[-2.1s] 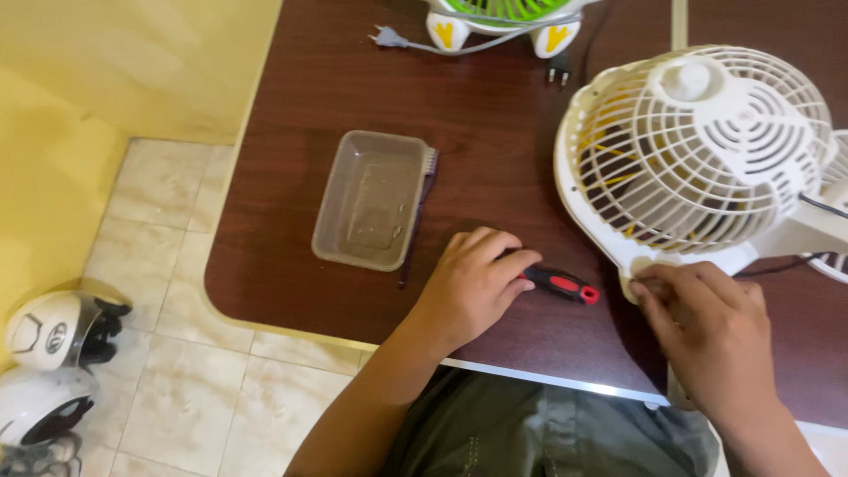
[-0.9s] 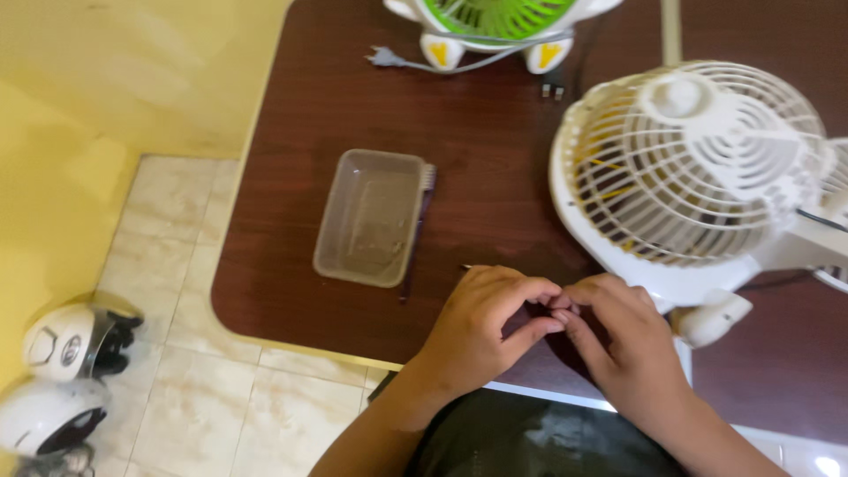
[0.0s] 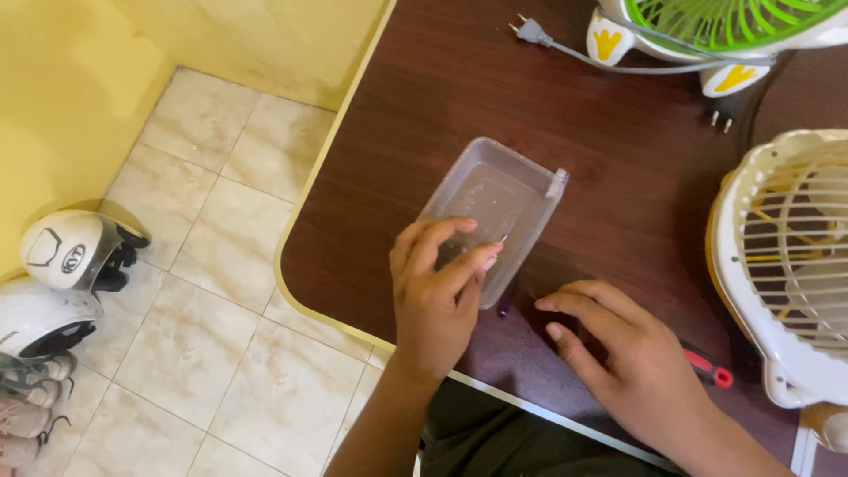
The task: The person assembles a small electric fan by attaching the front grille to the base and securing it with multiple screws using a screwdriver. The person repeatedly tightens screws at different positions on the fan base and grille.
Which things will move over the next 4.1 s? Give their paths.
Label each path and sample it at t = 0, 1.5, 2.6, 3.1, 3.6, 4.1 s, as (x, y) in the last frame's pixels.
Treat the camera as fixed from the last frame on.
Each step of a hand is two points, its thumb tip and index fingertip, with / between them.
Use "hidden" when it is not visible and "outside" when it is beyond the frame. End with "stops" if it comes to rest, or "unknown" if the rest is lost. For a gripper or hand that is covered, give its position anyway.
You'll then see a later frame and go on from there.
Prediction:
red and black screwdriver: (692, 360) (751, 375) (745, 214) (738, 196) outside outside
white fan with yellow blades: (792, 258) (792, 258) outside outside outside outside
left hand: (487, 262)/(494, 244) (736, 385)/(760, 367) (800, 226)/(762, 172) (803, 207)/(761, 190) outside outside
right hand: (555, 337)/(547, 308) (813, 403)/(817, 387) outside outside outside outside

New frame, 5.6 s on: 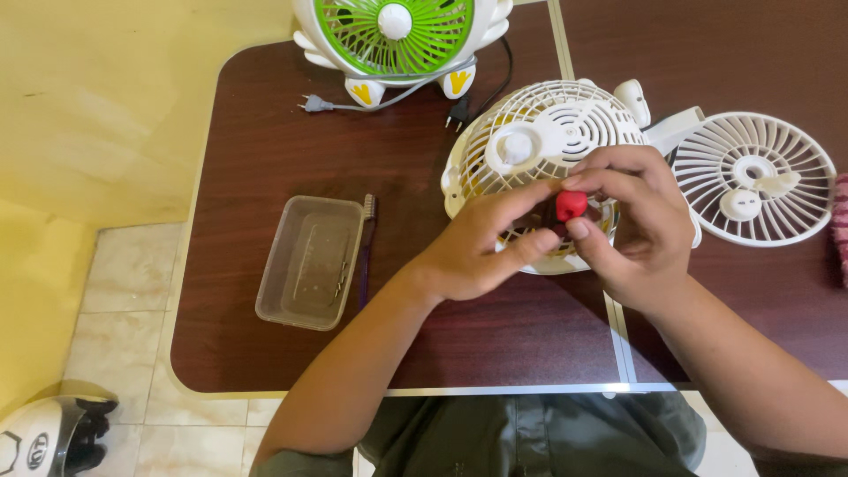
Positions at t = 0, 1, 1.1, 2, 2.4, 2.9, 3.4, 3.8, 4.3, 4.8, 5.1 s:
red and black screwdriver: (562, 217) (557, 232) (556, 233) (560, 221) (565, 215) (562, 224) (558, 221) (561, 235) (562, 229) (562, 221) (554, 224)
left hand: (557, 246)/(562, 190) (557, 265)/(556, 204) (561, 270)/(549, 204) (558, 250)/(552, 188) (549, 239)/(555, 197) (553, 258)/(556, 213) (555, 256)/(556, 193) (552, 264)/(549, 197) (547, 257)/(552, 199) (544, 250)/(551, 202) (553, 259)/(546, 200)
right hand: (568, 221)/(576, 185) (572, 229)/(562, 198) (569, 252)/(571, 206) (553, 229)/(572, 191) (579, 217)/(579, 184) (577, 227)/(571, 195) (567, 223)/(572, 190) (549, 251)/(564, 199) (567, 235)/(565, 196) (575, 224)/(569, 188) (556, 232)/(579, 187)

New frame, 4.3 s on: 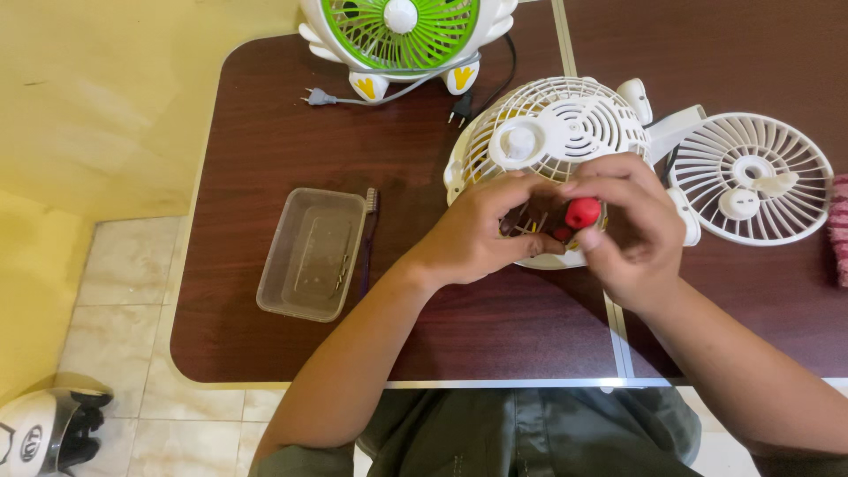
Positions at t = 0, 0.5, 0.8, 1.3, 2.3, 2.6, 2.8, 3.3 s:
red and black screwdriver: (570, 224) (570, 216) (562, 218) (562, 223) (570, 217) (563, 214) (560, 220) (557, 207)
right hand: (575, 229)/(575, 190) (583, 219)/(579, 183) (565, 226)/(589, 181) (561, 235)/(583, 186) (559, 229)/(582, 176) (575, 222)/(584, 180) (557, 236)/(576, 181) (580, 217)/(585, 169)

